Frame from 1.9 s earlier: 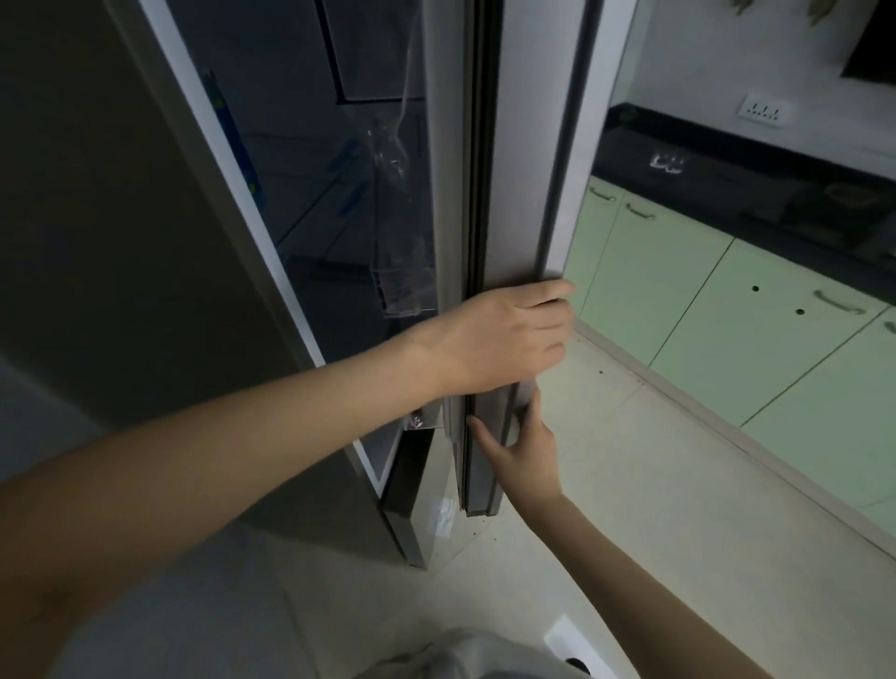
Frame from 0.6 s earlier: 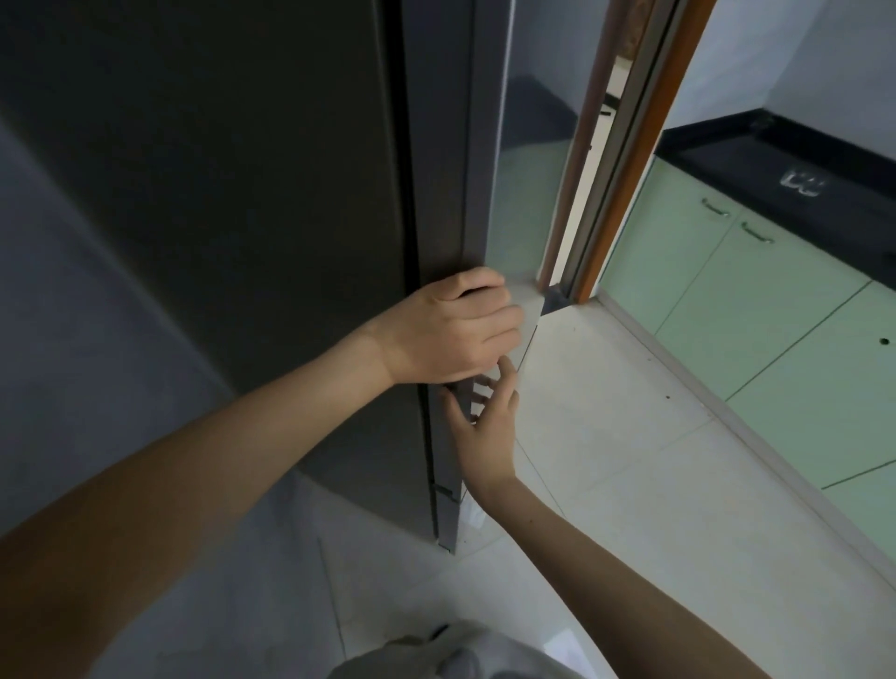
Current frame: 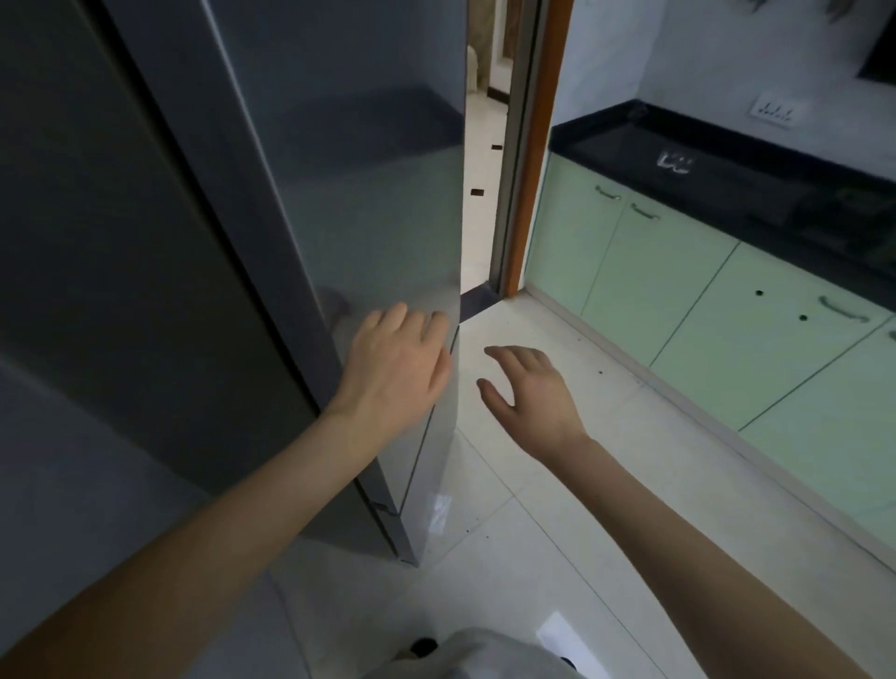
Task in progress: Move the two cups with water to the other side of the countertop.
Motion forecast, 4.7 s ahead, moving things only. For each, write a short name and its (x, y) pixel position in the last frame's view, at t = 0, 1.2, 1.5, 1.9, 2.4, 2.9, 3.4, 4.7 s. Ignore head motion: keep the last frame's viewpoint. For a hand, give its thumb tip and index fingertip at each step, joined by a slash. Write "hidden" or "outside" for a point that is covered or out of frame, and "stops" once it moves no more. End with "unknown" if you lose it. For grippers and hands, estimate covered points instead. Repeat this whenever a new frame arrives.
left hand: (437, 347)/(424, 337) (695, 438)/(691, 405) (664, 347)/(654, 334) (652, 231)/(643, 229) (680, 193)/(670, 194) (690, 142)/(684, 136) (671, 136)/(666, 139) (667, 155)/(671, 148)
right hand: (482, 379)/(489, 356) (754, 449)/(745, 439) (715, 359)/(711, 359) (705, 243)/(709, 243) (716, 194)/(715, 202) (719, 152)/(720, 152) (693, 146)/(699, 141) (677, 155)/(689, 155)

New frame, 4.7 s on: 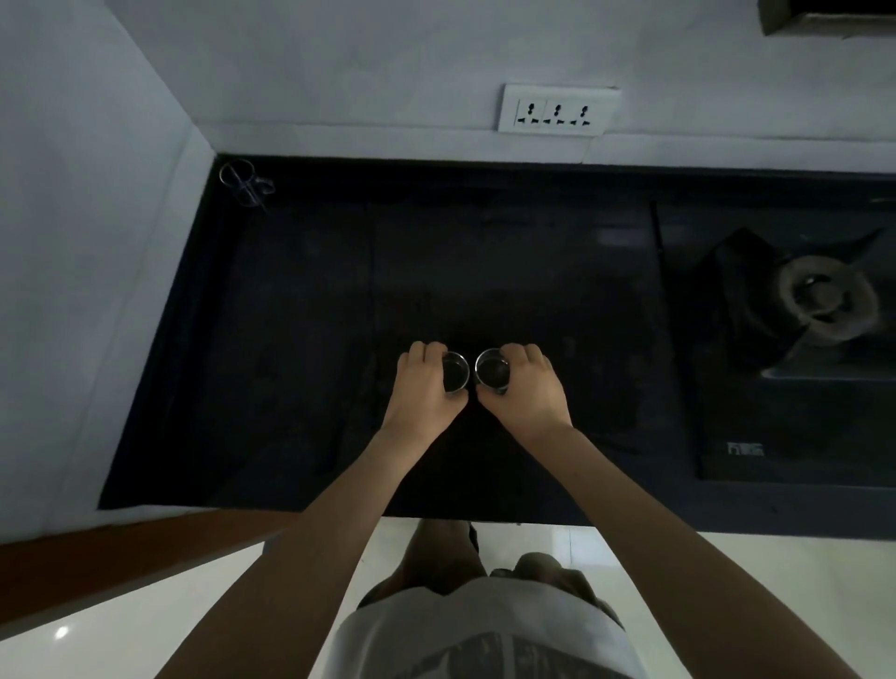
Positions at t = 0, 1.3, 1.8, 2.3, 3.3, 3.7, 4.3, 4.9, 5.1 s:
small clear glass cup: (452, 372) outside outside outside outside outside outside outside outside
small clear glass cup: (493, 370) outside outside outside outside outside outside outside outside
left hand: (461, 390)/(447, 350) outside outside outside outside outside outside outside outside
right hand: (483, 383)/(499, 349) outside outside outside outside outside outside outside outside

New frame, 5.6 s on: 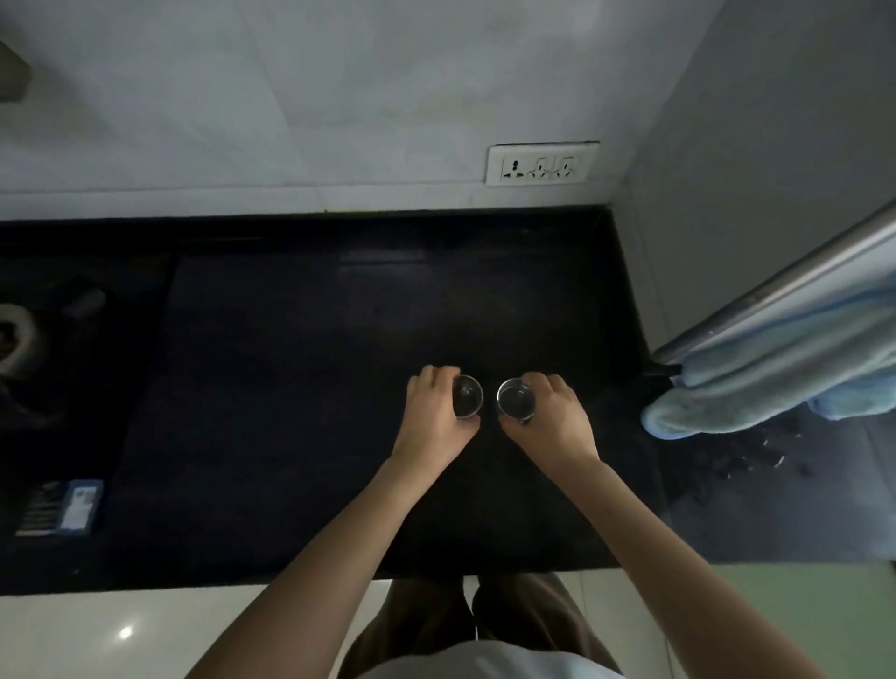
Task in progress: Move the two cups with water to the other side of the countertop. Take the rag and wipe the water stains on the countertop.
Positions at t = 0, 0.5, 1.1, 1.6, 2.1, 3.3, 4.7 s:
small clear glass cup: (463, 396) (510, 307) (528, 236) (529, 238) (530, 236) (528, 246) (528, 246)
small clear glass cup: (515, 400) (564, 303) (568, 238) (562, 237) (565, 234) (567, 244) (567, 244)
left hand: (477, 415)/(461, 367) (519, 321)/(508, 283) (532, 250)/(520, 229) (533, 251)/(522, 233) (538, 247)/(518, 223) (489, 569)/(473, 501) outside
right hand: (502, 413)/(519, 380) (550, 321)/(564, 295) (557, 255)/(565, 245) (554, 248)/(559, 244) (549, 241)/(561, 233) (565, 548)/(576, 502) outside

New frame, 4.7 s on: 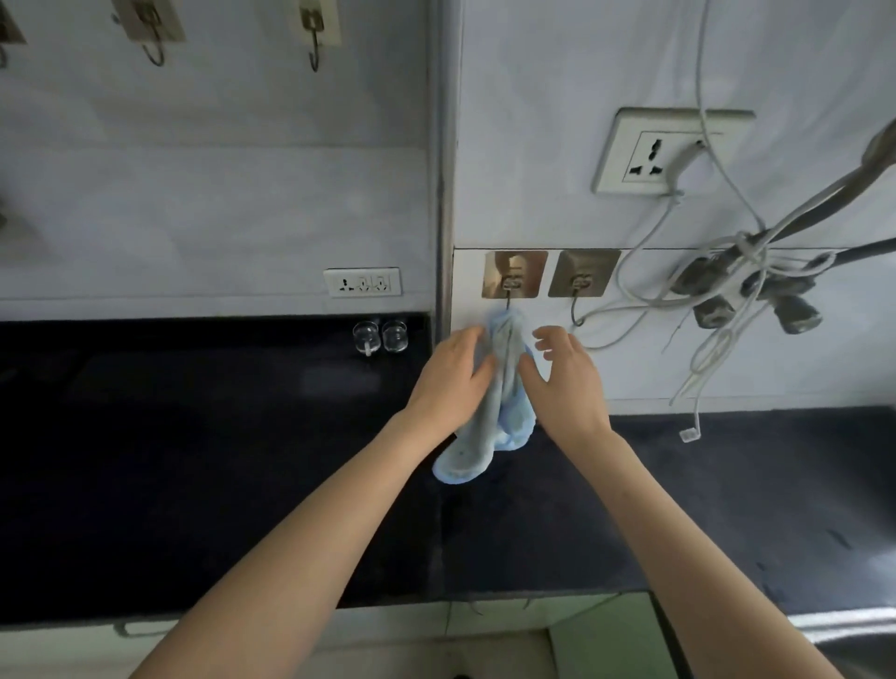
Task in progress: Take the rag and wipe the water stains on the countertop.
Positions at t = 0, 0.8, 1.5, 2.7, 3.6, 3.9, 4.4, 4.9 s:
light blue rag: (496, 396) (493, 384) (382, 445) outside outside outside outside outside
left hand: (495, 349)/(488, 334) (488, 326)/(484, 341) (332, 425)/(313, 400) outside outside outside outside outside
right hand: (528, 356)/(534, 336) (538, 336)/(536, 342) (371, 396)/(366, 386) outside unknown

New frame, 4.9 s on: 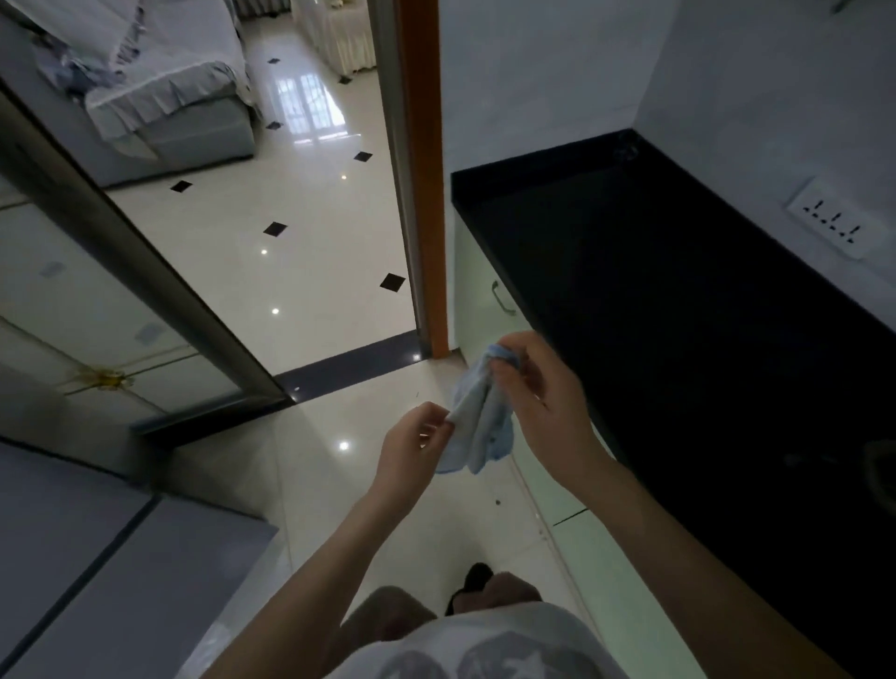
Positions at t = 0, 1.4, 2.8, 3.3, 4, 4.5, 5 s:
light blue rag: (479, 413) (563, 228) (585, 295) (631, 275) (697, 256) (630, 300) (616, 341)
left hand: (449, 423)/(455, 428) (562, 232)/(561, 236) (581, 284)/(597, 277) (634, 265)/(648, 257) (701, 244)/(716, 233) (634, 290)/(657, 285) (619, 340)/(638, 338)
right hand: (488, 361)/(487, 360) (598, 176)/(589, 173) (583, 291)/(607, 289) (639, 270)/(655, 267) (705, 239)/(722, 243) (637, 300)/(657, 299) (628, 339)/(649, 341)

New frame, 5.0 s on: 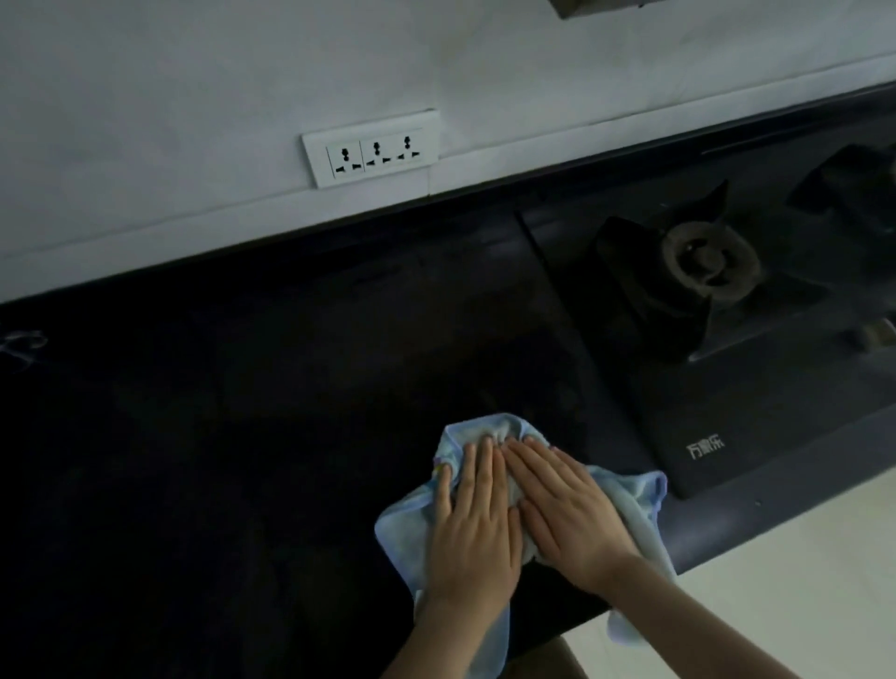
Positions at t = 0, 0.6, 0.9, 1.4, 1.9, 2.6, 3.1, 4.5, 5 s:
light blue rag: (511, 511) (491, 299) (483, 274) (522, 354) (591, 500) (429, 601) (276, 602) (133, 487) outside
left hand: (512, 509)/(491, 460) (488, 282)/(476, 251) (480, 247)/(478, 220) (518, 339)/(512, 302) (591, 495)/(576, 447) (397, 621)/(381, 557) (244, 622)/(236, 559) (69, 508)/(74, 459) outside
right hand: (518, 497)/(506, 451) (495, 277)/(489, 250) (484, 246)/(489, 215) (531, 336)/(526, 299) (600, 488)/(591, 438) (406, 616)/(403, 536) (250, 608)/(255, 536) (81, 494)/(77, 436) outside/(60, 662)

